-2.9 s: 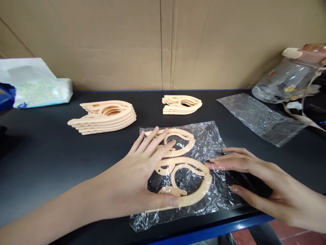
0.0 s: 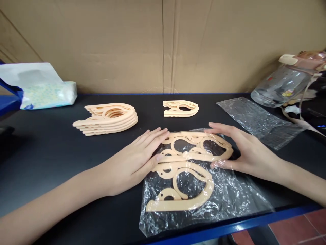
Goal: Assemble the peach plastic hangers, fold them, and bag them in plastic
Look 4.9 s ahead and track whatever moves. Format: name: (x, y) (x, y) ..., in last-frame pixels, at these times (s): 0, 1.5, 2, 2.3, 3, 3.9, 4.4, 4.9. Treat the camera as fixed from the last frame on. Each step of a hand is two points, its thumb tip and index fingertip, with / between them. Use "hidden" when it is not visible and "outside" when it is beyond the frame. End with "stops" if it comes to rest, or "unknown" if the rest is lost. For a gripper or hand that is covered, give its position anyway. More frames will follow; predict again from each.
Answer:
folded peach plastic hanger: (208, 147) (179, 143) (179, 142) stops
folded peach plastic hanger: (181, 107) (181, 107) (181, 107) (181, 107) (181, 107) (180, 106) (187, 100) (255, 136)
left hand: (162, 156)/(170, 135) (170, 160)/(168, 132) (169, 159)/(172, 133) (169, 159)/(170, 132) (166, 159)/(169, 131) (166, 158)/(166, 128) (167, 158)/(167, 127) (166, 190)/(176, 140)
right hand: (211, 162)/(208, 126) (199, 150)/(198, 123) (201, 147)/(199, 121) (205, 143)/(202, 120) (215, 129)/(205, 126) (179, 114)/(173, 94) (187, 110)/(180, 86) (248, 145)/(239, 119)

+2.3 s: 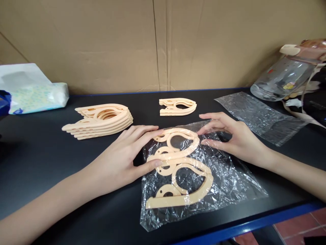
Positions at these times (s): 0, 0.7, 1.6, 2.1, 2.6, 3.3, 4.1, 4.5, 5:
folded peach plastic hanger: (177, 105) (177, 105) (177, 105) (183, 97) (255, 133) (221, 172) (196, 180) (186, 180) (179, 180)
left hand: (165, 162)/(165, 132) (162, 161)/(165, 132) (162, 160)/(162, 128) (163, 160)/(163, 127) (162, 195)/(172, 141) (161, 215)/(174, 149) (162, 213)/(174, 149) (155, 200)/(174, 148) (158, 206)/(173, 149)
right hand: (203, 142)/(199, 118) (214, 127)/(203, 124) (176, 113)/(169, 92) (184, 109)/(175, 83) (248, 143)/(239, 116) (230, 189)/(210, 149) (231, 177)/(214, 142) (223, 180)/(207, 146) (215, 180)/(199, 153)

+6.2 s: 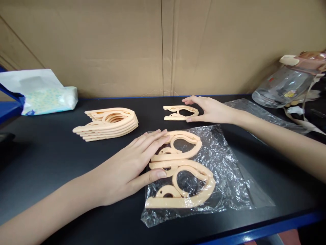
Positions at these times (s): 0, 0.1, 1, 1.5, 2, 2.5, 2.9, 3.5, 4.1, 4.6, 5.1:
folded peach plastic hanger: (181, 113) (182, 113) (256, 148) (242, 160) (235, 159) (206, 161) (196, 160) (183, 158) (178, 157) (179, 153) (179, 153)
left hand: (166, 171)/(171, 137) (165, 170)/(170, 137) (166, 173)/(171, 138) (166, 176)/(172, 139) (166, 194)/(171, 138) (168, 195)/(173, 140) (170, 194)/(173, 139) (167, 173)/(173, 140) (168, 173)/(175, 141) outside/(222, 185) outside/(222, 193)
right hand: (186, 121)/(182, 103) (188, 121)/(183, 101) (265, 159)/(266, 131) (253, 173)/(243, 140) (243, 174)/(238, 138) (222, 176)/(212, 135) (220, 172)/(211, 128) (212, 159)/(208, 132) (208, 158)/(202, 130) (223, 131)/(215, 128) (210, 124)/(209, 125)

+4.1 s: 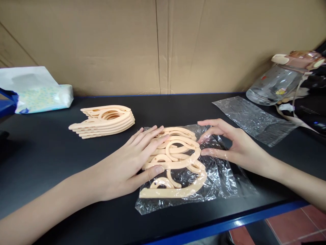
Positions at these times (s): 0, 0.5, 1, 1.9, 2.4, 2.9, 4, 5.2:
clear plastic bag with hangers: (186, 167) (186, 167) (187, 164) (178, 165) (174, 166) (173, 166) (174, 164) (168, 100)
clear plastic bag: (253, 120) (253, 120) (253, 120) (253, 120) (253, 120) (253, 120) (253, 120) (247, 154)
left hand: (163, 167)/(170, 137) outside/(213, 177) outside/(214, 184) (194, 190)/(200, 178) (198, 216)/(198, 188) (194, 217)/(191, 204) (191, 201)/(198, 192) (175, 124)/(179, 114)
right hand: (201, 153)/(196, 126) (217, 128)/(209, 125) (203, 120)/(202, 121) (177, 128)/(179, 120) (178, 130)/(178, 129) (175, 153)/(177, 135) (175, 152)/(177, 138) (237, 149)/(231, 143)

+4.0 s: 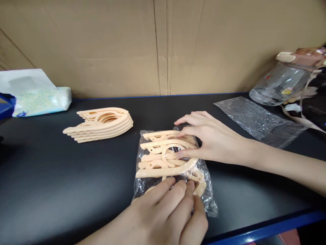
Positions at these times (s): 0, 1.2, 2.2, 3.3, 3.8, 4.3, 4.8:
clear plastic bag with hangers: (172, 173) (167, 103) (170, 104) stops
clear plastic bag: (257, 121) (250, 160) (190, 169) (184, 173) (185, 172) (187, 171) (185, 177)
left hand: (191, 216)/(200, 203) (174, 127)/(179, 116) (166, 178)/(170, 139) (169, 194)/(170, 134) (170, 192)/(171, 135) (167, 193)/(169, 133) (164, 198)/(167, 137)
right hand: (175, 158)/(177, 142) (242, 154)/(235, 147) (204, 153)/(199, 157) (174, 204)/(148, 156) (211, 147)/(195, 152) (206, 136)/(213, 152) (154, 116)/(156, 111)

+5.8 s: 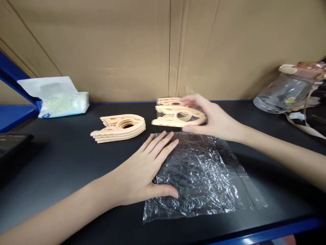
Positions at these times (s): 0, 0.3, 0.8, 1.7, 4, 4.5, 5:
folded peach plastic hanger: (179, 116) (247, 131) (226, 147) (201, 144) (176, 145) (176, 145) hidden
folded peach plastic hanger: (119, 125) (119, 125) (119, 125) (119, 125) hidden (133, 116) (200, 147)
left hand: (180, 198)/(179, 142) (174, 182)/(173, 136) (171, 170)/(167, 135) (168, 159)/(162, 135) unknown
right hand: (182, 132)/(178, 104) (246, 143)/(245, 117) (234, 159)/(225, 129) (216, 154)/(214, 134) (227, 130)/(219, 126) (229, 131)/(222, 124) (209, 165)/(207, 135)

